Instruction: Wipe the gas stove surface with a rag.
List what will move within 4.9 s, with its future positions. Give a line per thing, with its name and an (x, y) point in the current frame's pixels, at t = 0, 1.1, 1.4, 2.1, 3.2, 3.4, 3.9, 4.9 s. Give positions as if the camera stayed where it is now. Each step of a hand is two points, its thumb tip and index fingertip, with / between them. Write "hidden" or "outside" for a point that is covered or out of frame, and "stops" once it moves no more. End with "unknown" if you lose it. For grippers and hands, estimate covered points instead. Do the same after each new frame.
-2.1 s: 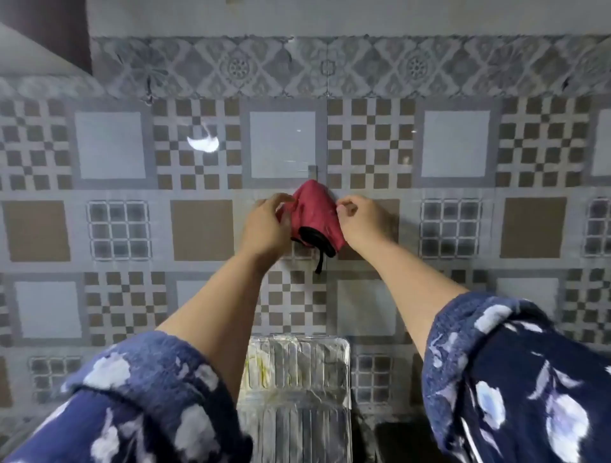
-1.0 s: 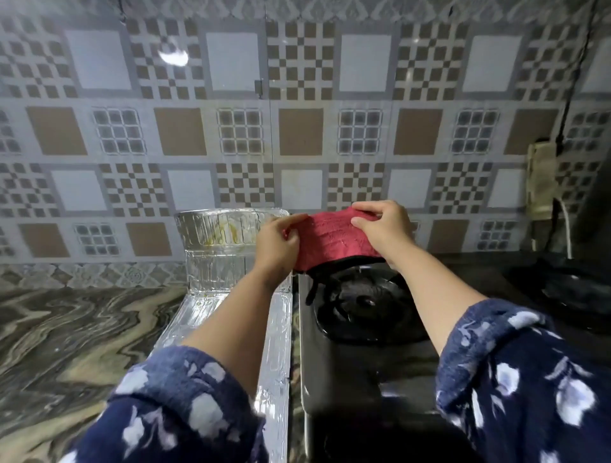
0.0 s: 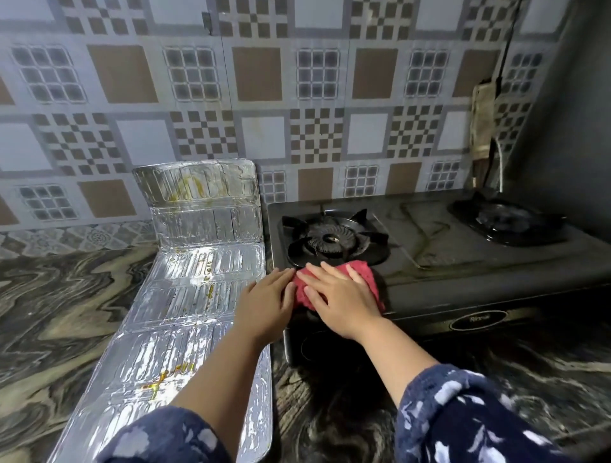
red rag with black trim: (340, 285) (363, 298) (358, 292) (421, 290) (472, 281) (523, 283) (579, 273) (538, 277)
left hand: (293, 284)/(295, 266) (300, 289)/(292, 267) (300, 289)/(292, 268) (342, 283)/(342, 274) (426, 257)/(427, 244) (457, 255)/(456, 242) (483, 241)/(481, 233) (464, 240)/(460, 226)
right hand: (307, 287)/(297, 268) (323, 289)/(317, 265) (326, 294)/(311, 279) (388, 275)/(382, 256) (445, 269)/(432, 252) (496, 263)/(484, 246) (557, 249)/(556, 238) (512, 255)/(513, 239)

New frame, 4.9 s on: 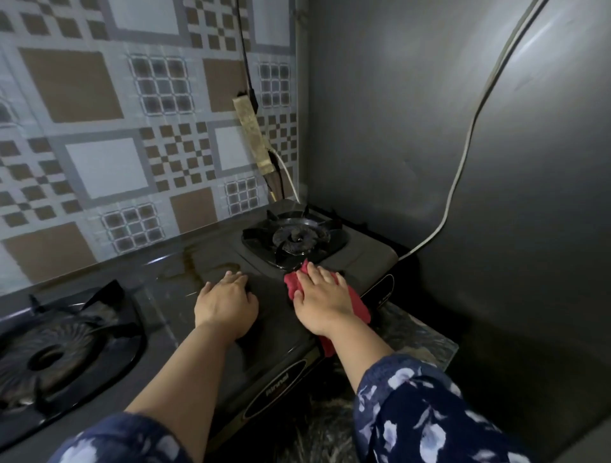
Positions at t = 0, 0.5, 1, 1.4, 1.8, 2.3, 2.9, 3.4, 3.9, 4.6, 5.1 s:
red rag with black trim: (327, 302) (278, 282) (258, 268) (243, 273) (227, 255) (236, 221) (219, 240) (247, 220) (196, 247) (202, 316) (180, 308)
left hand: (248, 288)/(245, 267) (207, 286)/(209, 261) (203, 265)/(202, 245) (204, 276)/(209, 253) (184, 263)/(187, 243) (176, 235)/(175, 216) (177, 236)/(173, 215) (181, 230)/(177, 206) (153, 257)/(147, 239) (142, 309)/(142, 280) (117, 320)/(112, 287)
right hand: (298, 288)/(300, 266) (241, 281)/(247, 259) (224, 265)/(234, 241) (238, 270)/(233, 252) (205, 258)/(208, 239) (216, 225)/(240, 208) (203, 247)/(200, 231) (233, 227)/(227, 212) (180, 246)/(187, 232) (184, 308)/(172, 282) (156, 302)/(147, 282)

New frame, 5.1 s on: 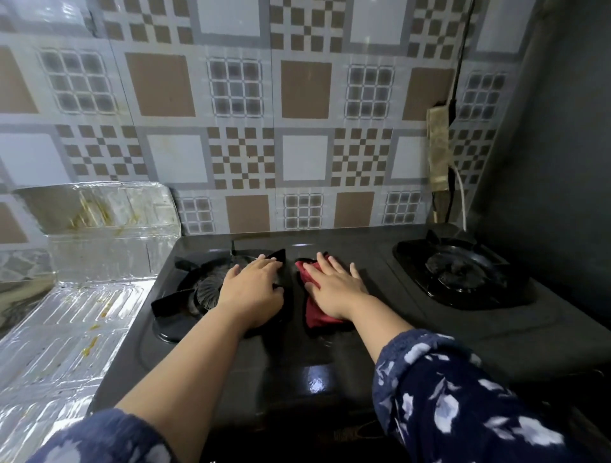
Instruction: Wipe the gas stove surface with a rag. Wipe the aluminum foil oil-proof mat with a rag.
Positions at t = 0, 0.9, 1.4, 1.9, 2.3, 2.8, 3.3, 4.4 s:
red rag with black trim: (323, 294) (267, 243) (213, 243) (279, 244) (312, 273) (321, 351) (315, 415) outside
left hand: (280, 283)/(282, 254) (214, 244)/(205, 227) (197, 250)/(186, 242) (212, 249)/(207, 250) (247, 268)/(243, 268) (267, 333)/(269, 307) (250, 408)/(243, 363) outside
right hand: (307, 281)/(304, 260) (250, 245)/(237, 238) (196, 248)/(182, 241) (264, 241)/(256, 235) (300, 266)/(291, 258) (306, 339)/(295, 310) (295, 390)/(281, 374) outside

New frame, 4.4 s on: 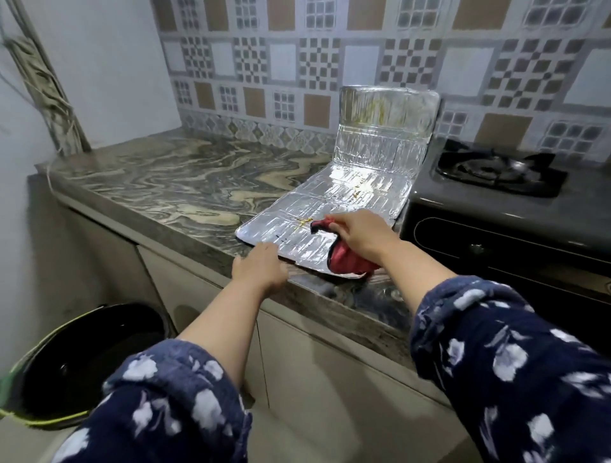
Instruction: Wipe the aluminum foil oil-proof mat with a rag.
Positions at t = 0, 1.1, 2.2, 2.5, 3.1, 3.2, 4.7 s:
red rag with black trim: (346, 248) (281, 229) (311, 220) (305, 228) (323, 214) (336, 216) (332, 241)
left hand: (281, 262)/(278, 248) (253, 238)/(249, 219) (253, 237)/(250, 218) (256, 230)/(256, 208) (269, 214)/(272, 206) (269, 215)/(272, 206) (266, 225)/(263, 213)
right hand: (329, 221)/(323, 212) (271, 221)/(266, 216) (298, 220)/(302, 213) (287, 232)/(295, 223) (309, 212)/(315, 203) (322, 214)/(329, 206) (308, 243)/(324, 228)

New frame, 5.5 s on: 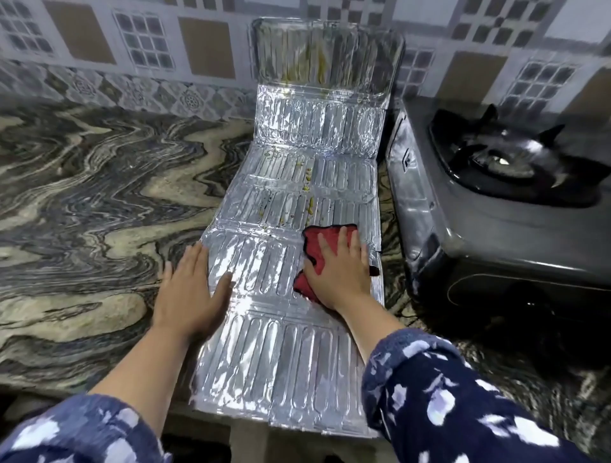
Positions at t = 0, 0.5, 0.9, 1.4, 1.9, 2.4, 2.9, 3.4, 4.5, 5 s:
red rag with black trim: (328, 260) (325, 203) (291, 234) (261, 266) (231, 237) (224, 299) (244, 270) (232, 267) (235, 266) (264, 214)
aluminum foil oil-proof mat: (305, 192) (303, 188) (304, 195) (297, 208) (299, 209) (296, 227) (300, 228) (296, 226) (297, 245) (301, 248)
left hand: (228, 271)/(203, 242) (231, 272)/(202, 241) (223, 286)/(198, 252) (210, 306)/(184, 268) (204, 308)/(185, 269) (189, 340)/(175, 293) (190, 304)/(170, 269) (190, 298)/(177, 263) (186, 296)/(179, 260) (199, 290)/(182, 255)
right hand: (306, 256)/(323, 230) (311, 198)/(320, 182) (281, 234)/(282, 214) (252, 265)/(246, 244) (220, 232)/(222, 216) (213, 304)/(209, 292) (232, 224)/(239, 241) (205, 282)/(209, 251) (213, 283)/(192, 269) (236, 215)/(234, 198)

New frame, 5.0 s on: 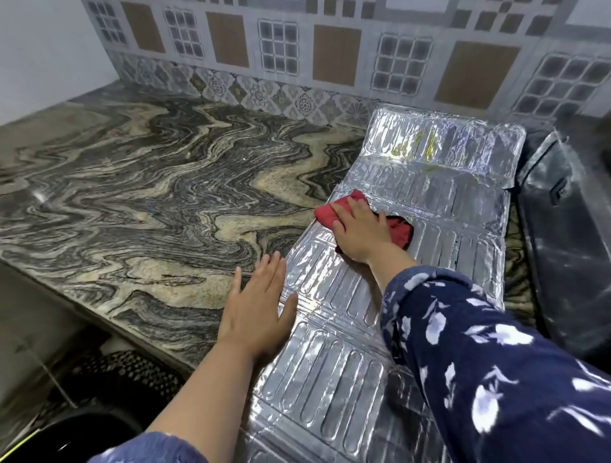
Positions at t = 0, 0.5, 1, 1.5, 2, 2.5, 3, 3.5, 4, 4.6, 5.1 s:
red rag with black trim: (363, 223) (376, 294) (431, 272) (426, 235) (384, 260) (374, 242) (365, 222) (389, 267) (430, 277) (433, 238) (418, 222)
aluminum foil oil-proof mat: (396, 267) (400, 282) (398, 275) (392, 269) (395, 282) (395, 284) (395, 280) (398, 284) (385, 285) (383, 279) (386, 286)
left hand: (294, 288)/(283, 250) (294, 306)/(282, 264) (354, 256)/(342, 224) (352, 257)/(339, 224) (337, 269)/(324, 233) (328, 218)/(327, 196) (329, 217)/(328, 195) (331, 219)/(329, 197) (374, 243)/(359, 218) stops
right hand: (336, 220)/(334, 201) (351, 298)/(338, 266) (403, 264)/(411, 237) (401, 222)/(407, 203) (356, 255)/(358, 229) (352, 226)/(347, 204) (343, 203)/(344, 184) (358, 249)/(357, 223) (403, 259)/(407, 234) (411, 222)/(422, 202) (397, 205)/(396, 187)

